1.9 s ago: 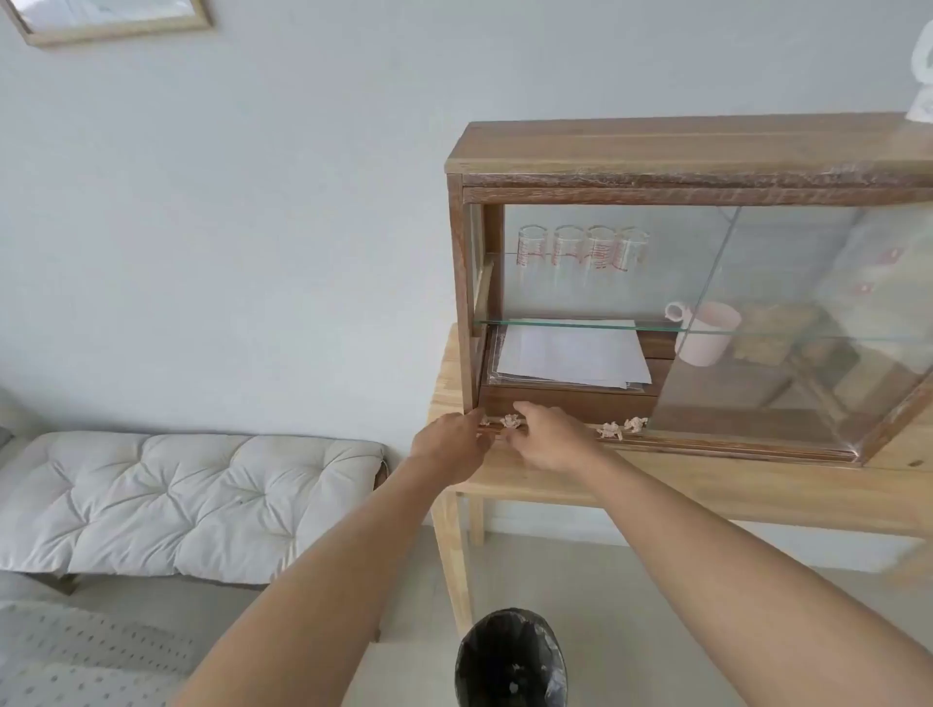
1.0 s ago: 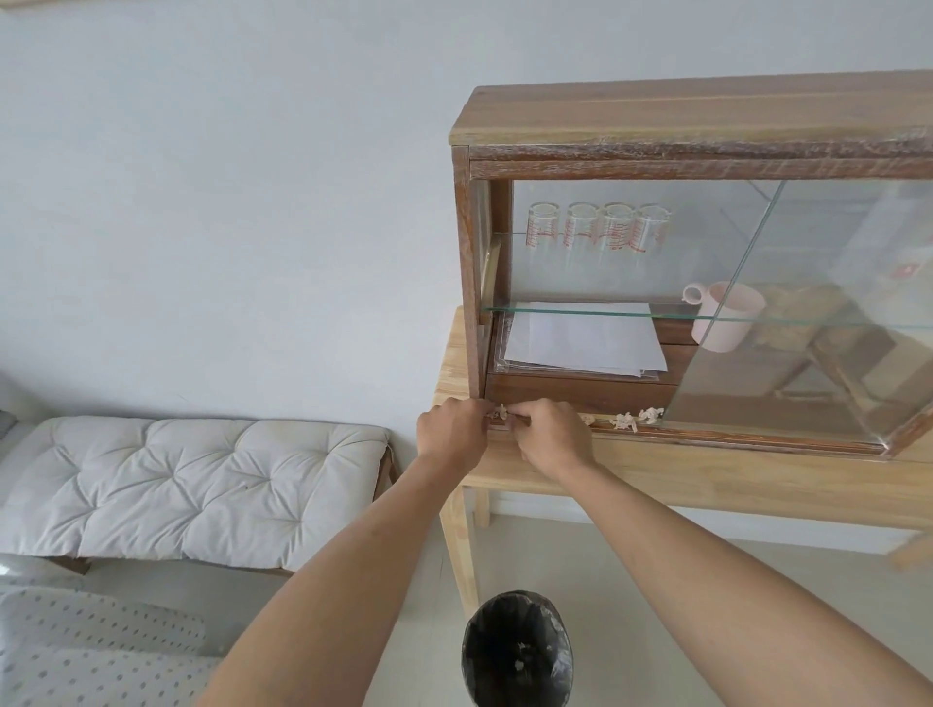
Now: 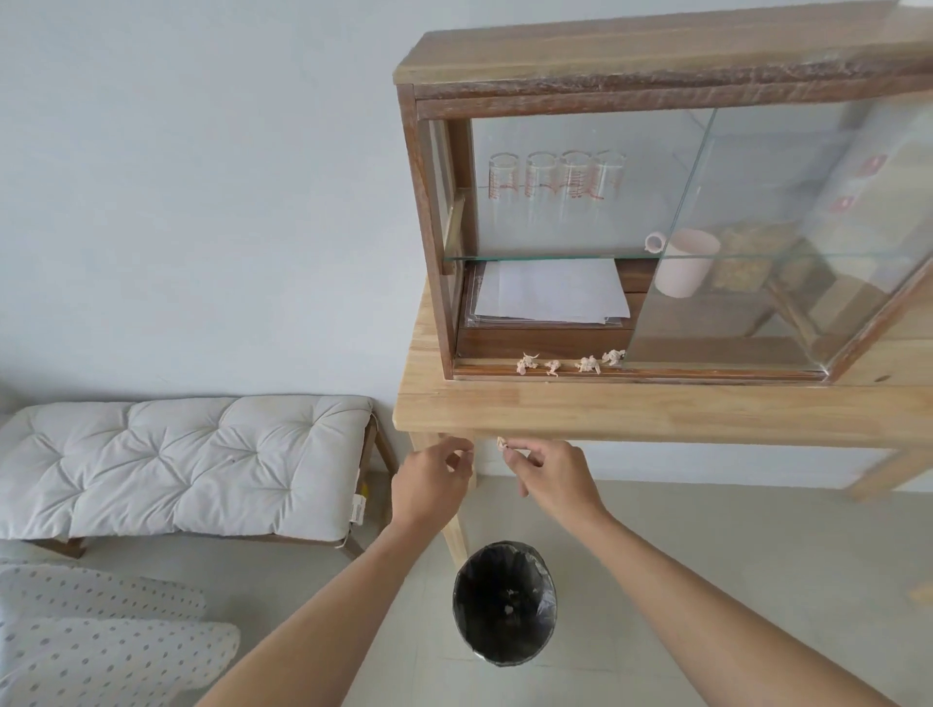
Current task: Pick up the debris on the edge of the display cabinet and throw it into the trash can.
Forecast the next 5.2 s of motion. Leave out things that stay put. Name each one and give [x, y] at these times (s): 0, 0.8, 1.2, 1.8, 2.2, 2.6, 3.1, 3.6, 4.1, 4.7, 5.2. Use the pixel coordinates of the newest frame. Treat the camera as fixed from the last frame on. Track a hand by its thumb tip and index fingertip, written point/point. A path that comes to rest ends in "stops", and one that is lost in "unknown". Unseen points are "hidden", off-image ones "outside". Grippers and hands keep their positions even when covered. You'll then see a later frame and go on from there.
small crumpled paper scrap: [456, 453] [476, 543] hidden hidden hidden hidden hidden hidden hidden hidden hidden
small crumpled paper scrap: [501, 443] [519, 554] hidden hidden hidden hidden hidden hidden hidden hidden hidden
small crumpled paper scrap: [526, 363] [526, 363] [526, 363] [526, 363] [526, 363] [524, 361] [524, 365] [507, 402] [496, 444] [487, 512] hidden
small crumpled paper scrap: [553, 366] [553, 366] [553, 366] [553, 366] [553, 366] [552, 364] [551, 376] [554, 403] [558, 426] [546, 522] hidden
left hand: [467, 450]/[471, 447] [475, 541]/[476, 527] [477, 530]/[471, 510] [502, 438]/[488, 417] [527, 388]/[513, 367] [529, 362]/[517, 344] [522, 360]/[519, 363] [508, 397]/[507, 399] [494, 440]/[494, 439] [485, 510]/[485, 507] [483, 520]/[469, 501]
right hand: [508, 450]/[500, 445] [523, 545]/[522, 535] [544, 513]/[545, 499] [558, 436]/[558, 423] [560, 385]/[560, 370] [553, 362]/[551, 353] [560, 374]/[552, 373] [564, 398]/[559, 387] [561, 421]/[557, 425] [529, 525]/[529, 533] [546, 510]/[545, 500]

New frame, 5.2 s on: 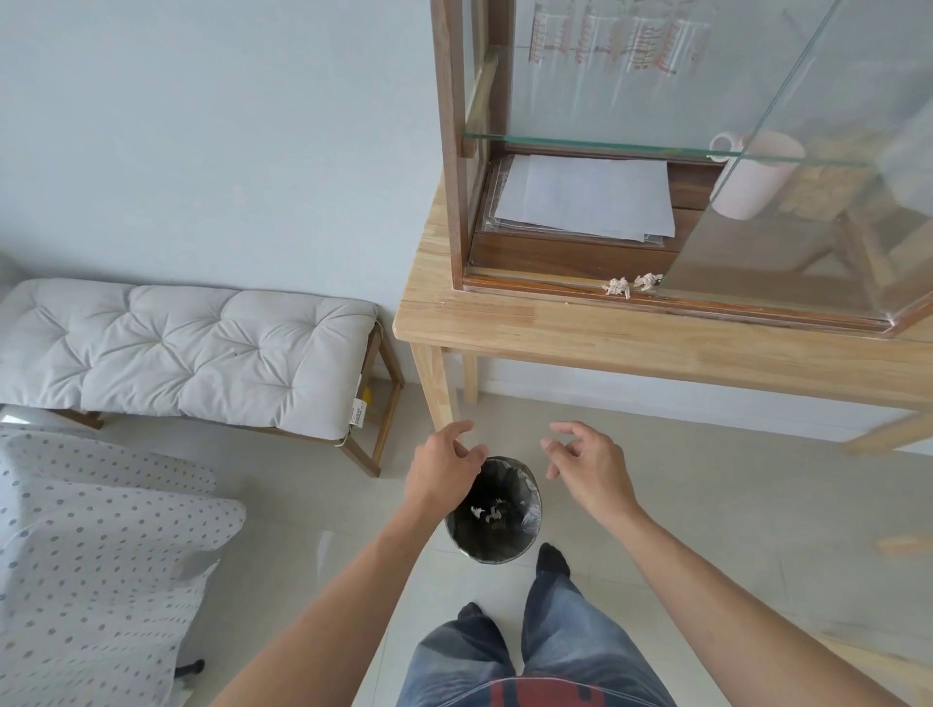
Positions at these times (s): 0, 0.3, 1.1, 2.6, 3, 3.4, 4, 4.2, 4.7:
small crumpled paper scrap: [617, 287] [617, 287] [617, 287] [598, 295] [566, 311] [532, 339] [479, 407] [473, 434] hidden
small crumpled paper scrap: [646, 281] [646, 281] [646, 281] [644, 290] [641, 289] [584, 321] [510, 429] [508, 458] hidden
left hand: [481, 441]/[468, 421] [499, 411]/[486, 388] [571, 321]/[556, 298] [598, 288]/[599, 293] [564, 301]/[566, 304] [529, 330]/[529, 332] [476, 401]/[478, 399] [473, 423]/[469, 409] [455, 392]/[457, 387]
right hand: [547, 438]/[547, 428] [563, 406]/[565, 396] [628, 314]/[630, 306] [649, 286]/[643, 281] [654, 293]/[643, 296] [593, 323]/[579, 330] [511, 427]/[506, 434] [514, 443]/[508, 431] [547, 403]/[540, 399]

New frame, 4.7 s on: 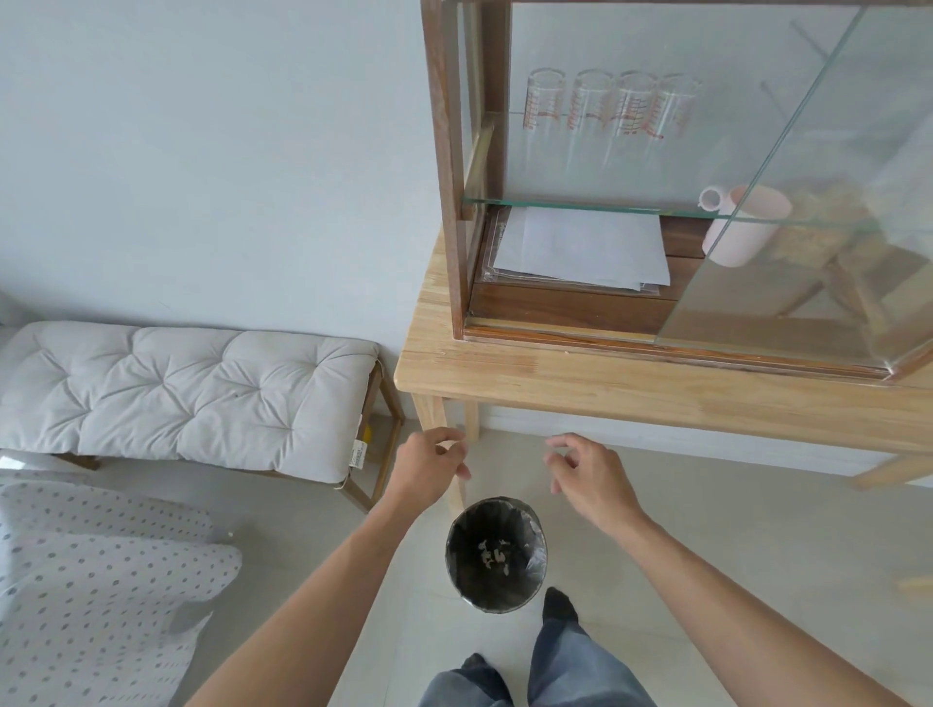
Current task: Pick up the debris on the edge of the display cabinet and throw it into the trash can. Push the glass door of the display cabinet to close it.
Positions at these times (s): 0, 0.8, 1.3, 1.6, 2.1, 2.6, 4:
sliding glass cabinet door: [843, 207] [843, 207] [873, 222] [864, 224] [763, 218] [700, 214] [607, 207]
left hand: [456, 441]/[459, 435] [481, 338]/[430, 292] [506, 345]/[445, 281] [509, 347]/[444, 280] [511, 353]/[442, 280] [509, 356]/[442, 277] [494, 367]/[444, 289]
right hand: [550, 453]/[542, 447] [722, 306]/[724, 277] [764, 287]/[840, 186] [747, 283]/[829, 186] [663, 275]/[715, 164] [617, 271]/[649, 163] [563, 281]/[571, 176]

